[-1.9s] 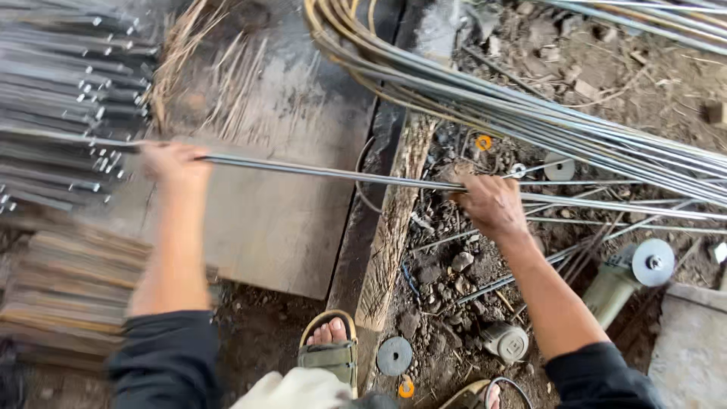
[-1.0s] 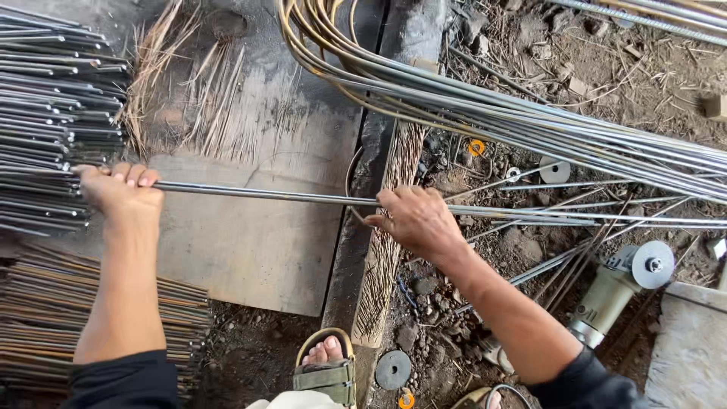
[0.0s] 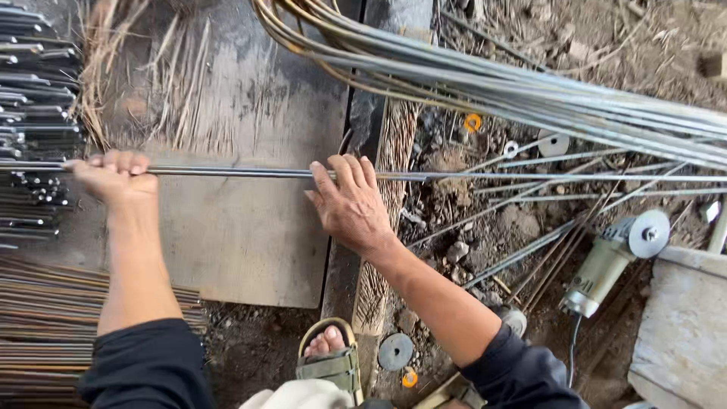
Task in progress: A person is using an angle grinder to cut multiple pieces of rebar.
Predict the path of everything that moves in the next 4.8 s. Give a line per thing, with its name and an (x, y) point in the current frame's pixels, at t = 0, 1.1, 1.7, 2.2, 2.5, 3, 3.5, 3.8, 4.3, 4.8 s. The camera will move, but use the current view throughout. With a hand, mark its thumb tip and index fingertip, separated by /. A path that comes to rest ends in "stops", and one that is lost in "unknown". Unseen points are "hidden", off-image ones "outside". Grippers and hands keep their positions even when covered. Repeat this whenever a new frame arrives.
bunch of long straight rebar rods: (290, 173) (313, 167) (323, 166) (310, 165) (310, 165) (310, 165) (317, 167) stops
pale green angle grinder: (605, 264) (634, 267) (647, 283) (614, 290) (449, 268) (386, 251) (401, 230) (402, 230) (400, 231) (400, 242)
left hand: (68, 169)/(102, 170) (298, 189)/(274, 190) (303, 209)/(282, 182) (407, 310)/(419, 299) (383, 330)/(391, 328) (371, 323)/(368, 344) (326, 194)/(302, 194) stops
right hand: (308, 196)/(313, 168) (595, 274)/(627, 297) (609, 291)/(629, 292) (565, 335)/(563, 261) (411, 319)/(432, 265) (358, 302)/(395, 255) (372, 273)/(406, 235) (372, 273)/(405, 234) (374, 274)/(405, 235) (375, 285)/(407, 245)

